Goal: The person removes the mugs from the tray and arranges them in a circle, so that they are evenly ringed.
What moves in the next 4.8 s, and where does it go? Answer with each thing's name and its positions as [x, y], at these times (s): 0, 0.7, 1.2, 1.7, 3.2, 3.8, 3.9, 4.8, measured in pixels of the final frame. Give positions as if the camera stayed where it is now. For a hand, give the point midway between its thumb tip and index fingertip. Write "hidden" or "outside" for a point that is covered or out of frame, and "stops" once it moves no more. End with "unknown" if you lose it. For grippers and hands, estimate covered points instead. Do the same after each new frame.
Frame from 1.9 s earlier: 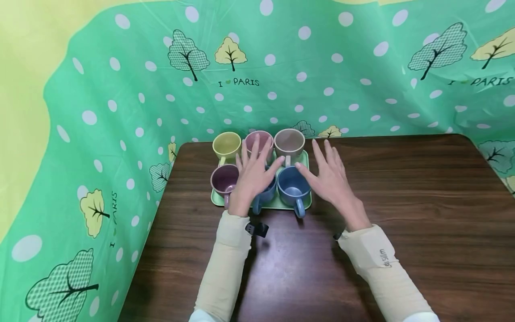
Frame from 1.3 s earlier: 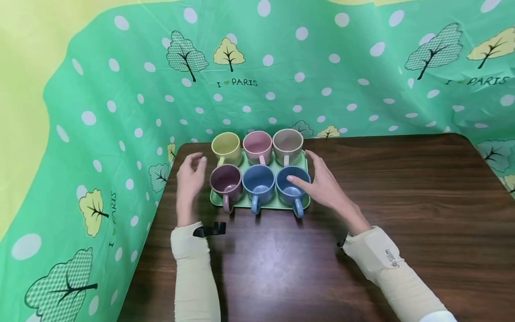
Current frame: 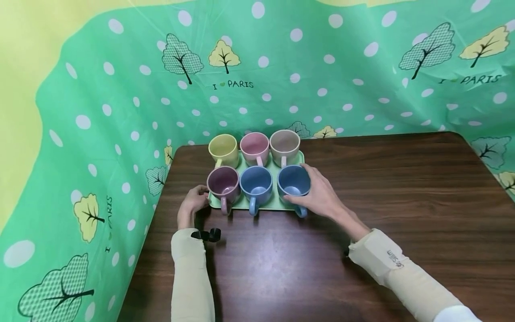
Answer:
blue mug: [294, 185] [334, 167] [356, 161] [368, 156] [391, 157] stops
right hand: [302, 180] [343, 160] [367, 152] [380, 147] [405, 147] [391, 130] [384, 128] [325, 131]

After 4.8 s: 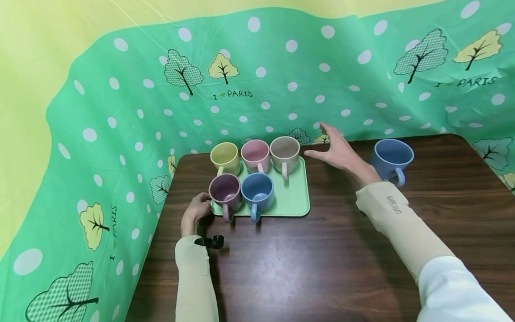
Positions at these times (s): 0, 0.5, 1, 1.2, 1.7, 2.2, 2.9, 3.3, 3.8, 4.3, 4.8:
beige mug: [285, 153] [285, 153] [284, 154] [283, 153] [284, 154] [290, 151] [312, 162] [324, 172] [347, 180] [365, 186] [381, 191]
right hand: [323, 136] [304, 145] [296, 147] [295, 148] [294, 149] [299, 146] [320, 156] [335, 165] [358, 174] [378, 182] [396, 185]

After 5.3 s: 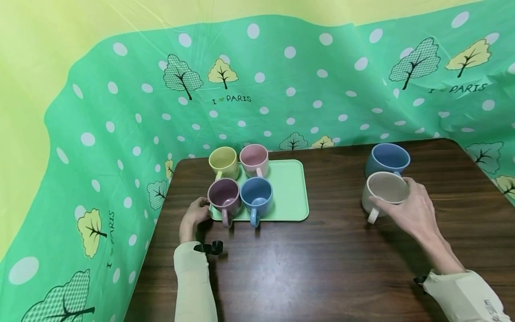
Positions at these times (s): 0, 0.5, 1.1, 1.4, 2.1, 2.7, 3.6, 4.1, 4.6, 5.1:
beige mug: [385, 193] [390, 191] [392, 190] [392, 189] [396, 188] stops
right hand: [399, 189] [404, 186] [407, 184] [409, 180] [369, 157] [326, 157] [279, 179] [269, 189] [264, 194] [268, 195]

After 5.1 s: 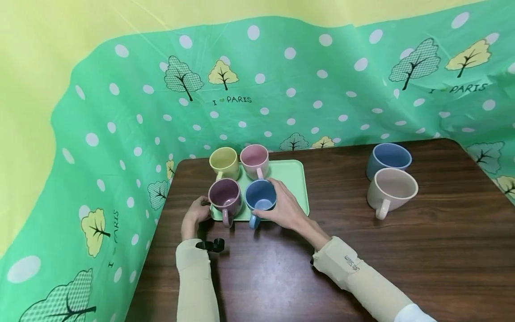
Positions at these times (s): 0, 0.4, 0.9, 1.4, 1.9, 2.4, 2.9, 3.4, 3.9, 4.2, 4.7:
blue mug: [261, 198] [277, 194] [309, 194] [341, 201] [352, 202] [357, 204] [359, 205] stops
right hand: [268, 195] [285, 191] [318, 189] [353, 194] [363, 196] [369, 198] [371, 199] [374, 199] [377, 200] [377, 203] [375, 195]

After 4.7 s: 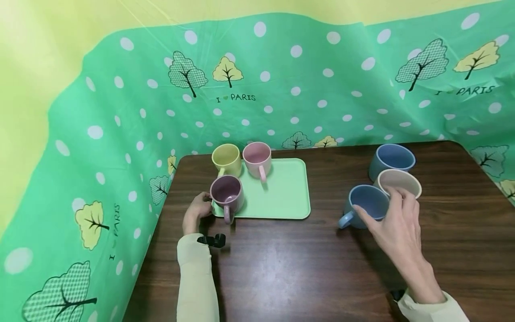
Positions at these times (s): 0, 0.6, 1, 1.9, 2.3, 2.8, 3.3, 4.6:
purple mug: [227, 194] [227, 194] [227, 194] [226, 194] [226, 193] [233, 195] [256, 197] [318, 184]
right hand: [381, 198] [320, 177] [276, 180] [233, 187] [231, 189] [237, 193] [261, 193] [328, 177]

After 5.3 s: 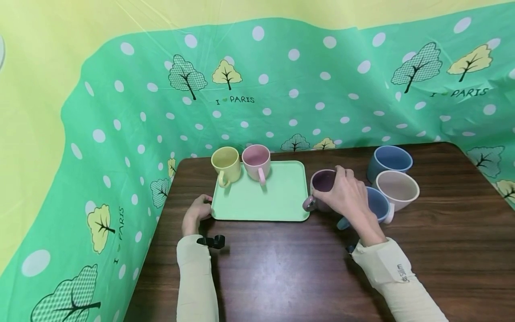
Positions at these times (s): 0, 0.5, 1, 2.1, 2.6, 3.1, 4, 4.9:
right hand: [337, 179] [338, 182] [337, 183] [334, 182] [301, 161] [277, 153] [263, 151] [267, 155]

